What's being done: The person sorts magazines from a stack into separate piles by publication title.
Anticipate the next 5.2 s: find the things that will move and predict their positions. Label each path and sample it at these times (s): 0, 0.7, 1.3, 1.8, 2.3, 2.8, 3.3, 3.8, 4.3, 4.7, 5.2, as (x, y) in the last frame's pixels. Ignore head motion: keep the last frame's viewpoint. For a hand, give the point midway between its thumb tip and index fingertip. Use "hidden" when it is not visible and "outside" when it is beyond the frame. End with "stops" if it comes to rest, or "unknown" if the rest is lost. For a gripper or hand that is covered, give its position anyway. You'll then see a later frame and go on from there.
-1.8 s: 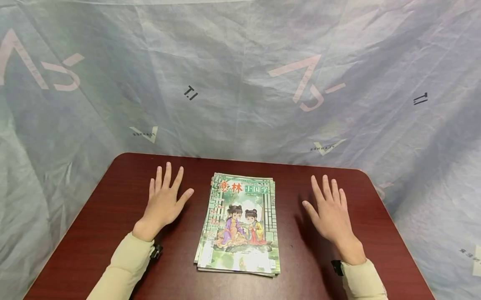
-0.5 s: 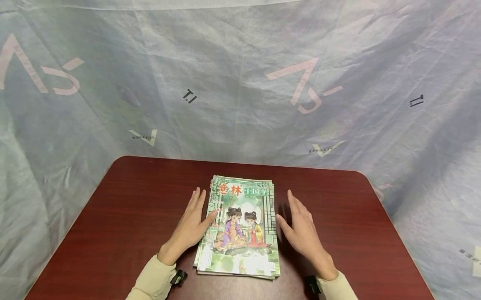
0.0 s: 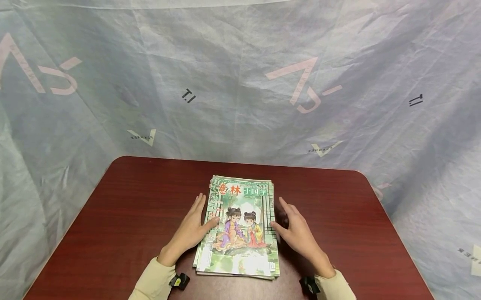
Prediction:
green magazine with two girls on the cover: (239, 225) (239, 225) (241, 225) (243, 225) (244, 224) (249, 223) (262, 221) (278, 220) (292, 222) (302, 223) (310, 224)
left hand: (211, 206) (213, 209) (216, 208) (215, 209) (213, 209) (218, 211) (230, 210) (246, 213) (262, 217) (272, 220) (281, 221)
right hand: (276, 211) (270, 220) (270, 220) (272, 220) (274, 217) (282, 216) (294, 214) (311, 214) (326, 216) (336, 216) (343, 218)

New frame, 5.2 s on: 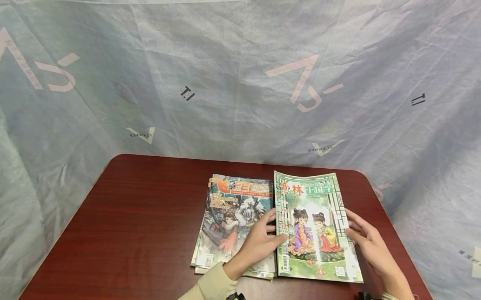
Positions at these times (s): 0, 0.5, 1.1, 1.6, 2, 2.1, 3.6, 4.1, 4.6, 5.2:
green magazine with two girls on the cover: (312, 224) (319, 223) (322, 225) (323, 225) (323, 225) (323, 225) (319, 224) stops
left hand: (283, 222) (290, 222) (296, 223) (299, 223) (300, 223) (301, 222) (290, 218) (268, 211) (237, 204) (206, 194)
right hand: (345, 217) (351, 218) (353, 220) (355, 220) (356, 220) (356, 220) (354, 219) (332, 214) (314, 207) (293, 200)

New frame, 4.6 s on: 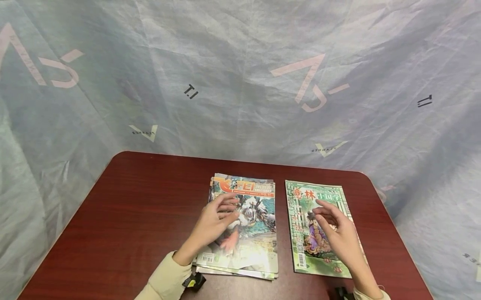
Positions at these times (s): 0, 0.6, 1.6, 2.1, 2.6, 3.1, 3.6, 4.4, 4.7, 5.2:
fantasy magazine with orange title: (240, 223) (240, 223) (240, 223) (240, 223) (241, 222) (241, 221) (243, 219) (243, 218) (241, 215) (236, 210)
left hand: (239, 204) (208, 193) (207, 202) (209, 206) (211, 208) (212, 208) (213, 208) (212, 210) (210, 208) (204, 202)
right hand: (317, 208) (296, 201) (276, 215) (274, 218) (273, 223) (272, 224) (274, 220) (276, 217) (275, 216) (271, 212)

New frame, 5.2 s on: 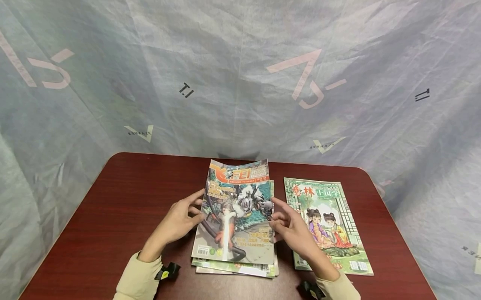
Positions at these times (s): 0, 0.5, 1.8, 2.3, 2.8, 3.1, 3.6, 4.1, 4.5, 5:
fantasy magazine with orange title: (237, 210) (223, 205) (176, 201) (167, 201) (165, 205) (163, 206) stops
left hand: (204, 203) (193, 199) (144, 196) (135, 196) (132, 200) (129, 202) (126, 204) (129, 203) (127, 200) (129, 195)
right hand: (271, 211) (258, 205) (208, 199) (199, 200) (197, 207) (195, 211) (190, 214) (191, 216) (191, 216) (195, 214)

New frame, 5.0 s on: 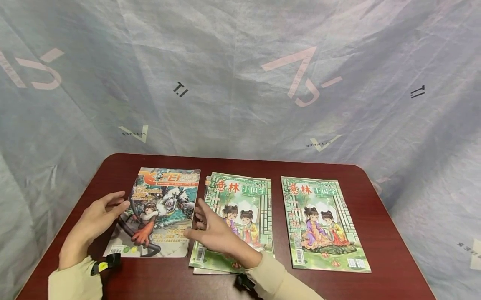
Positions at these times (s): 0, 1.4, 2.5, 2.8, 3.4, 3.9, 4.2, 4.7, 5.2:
left hand: (124, 197) (186, 196) (203, 209) (203, 214) (204, 218) stops
right hand: (192, 215) (245, 202) (271, 201) (272, 204) (271, 211) stops

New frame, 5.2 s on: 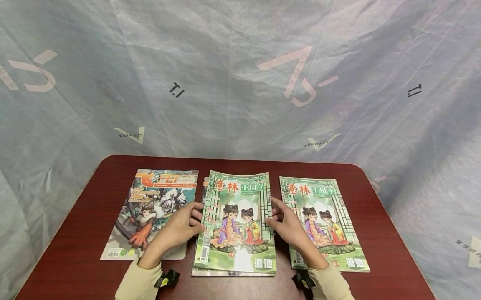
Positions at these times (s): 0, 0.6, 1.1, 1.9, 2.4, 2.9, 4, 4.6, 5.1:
green magazine with two girls on the cover: (238, 221) (238, 219) (247, 215) (273, 215) (290, 215) (308, 216) (325, 218) stops
left hand: (205, 218) (206, 217) (215, 216) (242, 215) (260, 216) (280, 221) (298, 225) (298, 229) (299, 230)
right hand: (268, 209) (271, 207) (281, 205) (307, 204) (323, 205) (340, 206) (352, 205) (353, 210) (353, 214)

